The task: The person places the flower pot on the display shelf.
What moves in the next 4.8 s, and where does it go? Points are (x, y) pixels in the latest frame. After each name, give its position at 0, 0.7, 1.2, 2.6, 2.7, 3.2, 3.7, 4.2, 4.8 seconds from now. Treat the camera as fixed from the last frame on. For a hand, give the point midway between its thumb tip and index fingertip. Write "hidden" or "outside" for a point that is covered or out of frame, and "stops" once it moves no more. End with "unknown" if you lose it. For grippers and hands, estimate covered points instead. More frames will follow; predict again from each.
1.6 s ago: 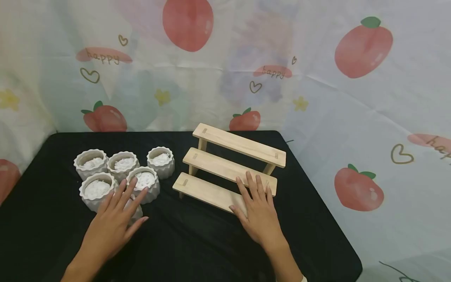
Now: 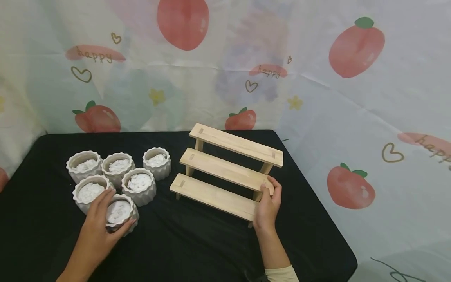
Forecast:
white ribbed flower pot: (121, 215) (117, 215) (119, 216) (123, 211) (124, 210) (132, 197) (138, 181) (154, 167) (173, 154)
left hand: (132, 204) (123, 214) (126, 213) (131, 206) (133, 203) (140, 189) (146, 171) (162, 158) (182, 144)

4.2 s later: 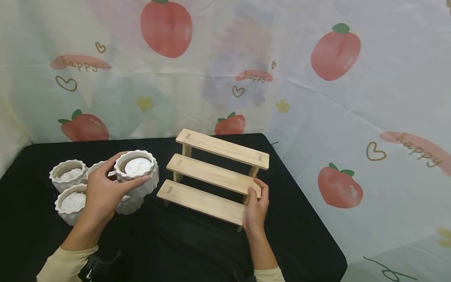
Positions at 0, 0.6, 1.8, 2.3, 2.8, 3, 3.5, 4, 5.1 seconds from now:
white ribbed flower pot: (137, 172) (156, 159) (184, 137) (188, 134) (191, 133) (192, 130) (194, 129) (196, 127) (198, 127)
left hand: (146, 163) (167, 149) (194, 128) (199, 125) (202, 124) (204, 122) (206, 120) stops

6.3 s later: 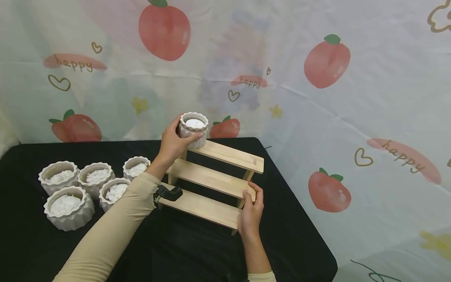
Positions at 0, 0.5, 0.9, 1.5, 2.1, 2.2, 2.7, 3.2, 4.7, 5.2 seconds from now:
left hand: (201, 123) (198, 125) (193, 133) (186, 146) (167, 157) (163, 159) (147, 167) (140, 174) (130, 190) (128, 189)

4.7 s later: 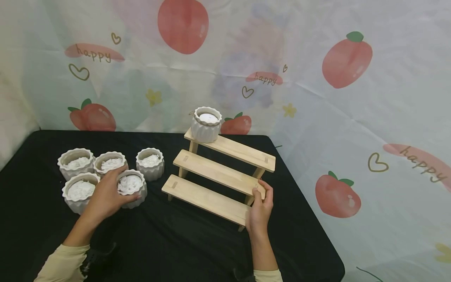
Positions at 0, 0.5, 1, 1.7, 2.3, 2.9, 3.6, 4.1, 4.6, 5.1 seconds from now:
white ribbed flower pot: (131, 188) (131, 188) (135, 189) (137, 191) (138, 188) (160, 177) (186, 165) (204, 164) (215, 158) (226, 153)
left hand: (143, 181) (141, 180) (143, 184) (144, 184) (145, 179) (166, 169) (192, 160) (210, 158) (223, 151) (235, 147)

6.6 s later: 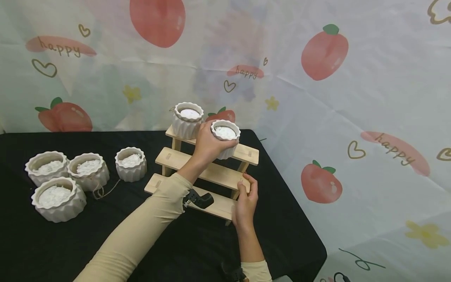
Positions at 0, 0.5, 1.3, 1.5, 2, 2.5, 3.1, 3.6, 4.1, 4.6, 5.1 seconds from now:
left hand: (236, 130) (238, 130) (241, 127) (241, 127) (242, 126) (240, 129) (224, 142) (193, 157) (137, 157) (89, 177) (68, 191)

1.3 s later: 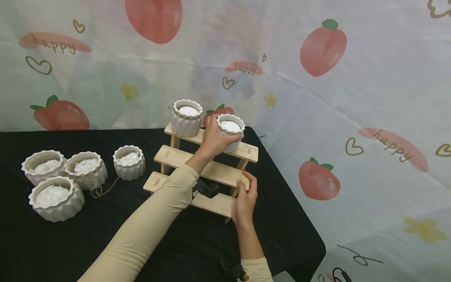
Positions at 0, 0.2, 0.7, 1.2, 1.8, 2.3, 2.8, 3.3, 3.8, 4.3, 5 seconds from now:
left hand: (240, 125) (240, 124) (241, 124) (239, 127) (223, 140) (192, 156) (136, 156) (88, 177) (67, 191) (64, 194) (69, 189)

